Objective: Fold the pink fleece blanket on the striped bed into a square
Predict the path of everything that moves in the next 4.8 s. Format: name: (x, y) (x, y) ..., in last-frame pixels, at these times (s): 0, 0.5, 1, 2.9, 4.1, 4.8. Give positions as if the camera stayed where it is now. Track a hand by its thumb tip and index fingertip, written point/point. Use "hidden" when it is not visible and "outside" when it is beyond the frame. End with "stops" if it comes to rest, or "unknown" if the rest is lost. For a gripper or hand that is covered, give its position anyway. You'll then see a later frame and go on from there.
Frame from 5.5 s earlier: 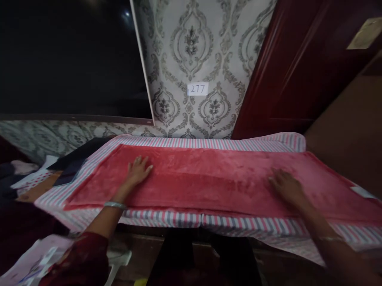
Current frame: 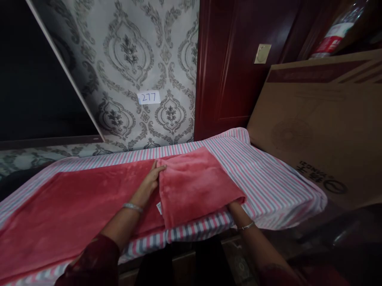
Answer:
pink fleece blanket: (140, 199) (135, 192) (131, 195) (147, 194) (156, 197) (160, 196)
left hand: (168, 166)/(159, 156) (163, 165)/(162, 160) (167, 182)/(162, 168) unknown

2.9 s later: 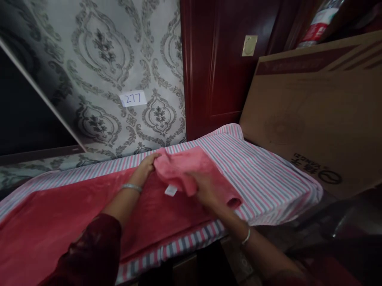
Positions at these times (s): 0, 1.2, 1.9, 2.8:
pink fleece blanket: (137, 208) (150, 208) (153, 206) (153, 204)
right hand: (194, 184)/(185, 172) (197, 210)/(186, 199) (187, 220)/(186, 215) (193, 150)/(193, 142)

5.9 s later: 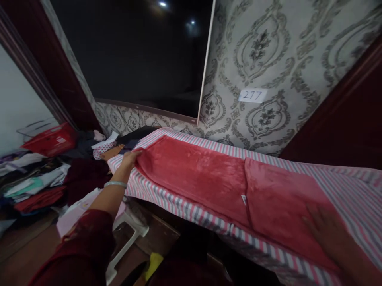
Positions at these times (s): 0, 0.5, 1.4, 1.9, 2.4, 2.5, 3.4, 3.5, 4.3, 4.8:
pink fleece blanket: (230, 181) (237, 187) (232, 186) (237, 190) (239, 188) (242, 186) stops
left hand: (146, 150)/(143, 152) (209, 182)/(212, 182) (200, 195)/(210, 188) (209, 200)/(219, 194) (211, 173)/(218, 167) (209, 156)/(210, 149) (208, 152)/(207, 148) (209, 155)/(209, 150) (205, 175)/(206, 165) (200, 184)/(202, 172)
right hand: (311, 229)/(303, 216) (300, 216)/(299, 200) unknown

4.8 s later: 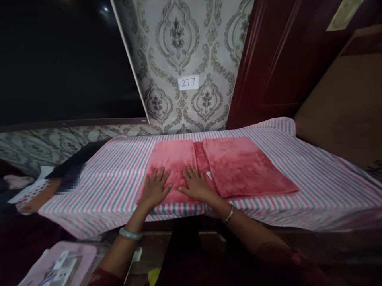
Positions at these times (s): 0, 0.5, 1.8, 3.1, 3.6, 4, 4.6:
left hand: (171, 184)/(169, 172) (169, 185)/(168, 173) (174, 146)/(171, 143) (168, 157)/(166, 150) (165, 158)/(162, 152) (163, 163)/(160, 156) (162, 163)/(160, 155)
right hand: (179, 186)/(182, 170) (182, 157)/(182, 150) (182, 151)/(188, 144) (199, 161)/(199, 149) (221, 176)/(221, 166) (221, 175)/(221, 166) (212, 184)/(214, 171)

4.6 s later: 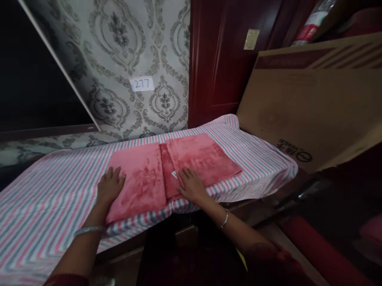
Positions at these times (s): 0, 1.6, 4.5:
left hand: (123, 176)/(119, 168) (176, 145)/(174, 145) unknown
right hand: (178, 186)/(179, 172) (182, 184)/(174, 172) (210, 172)/(209, 170)

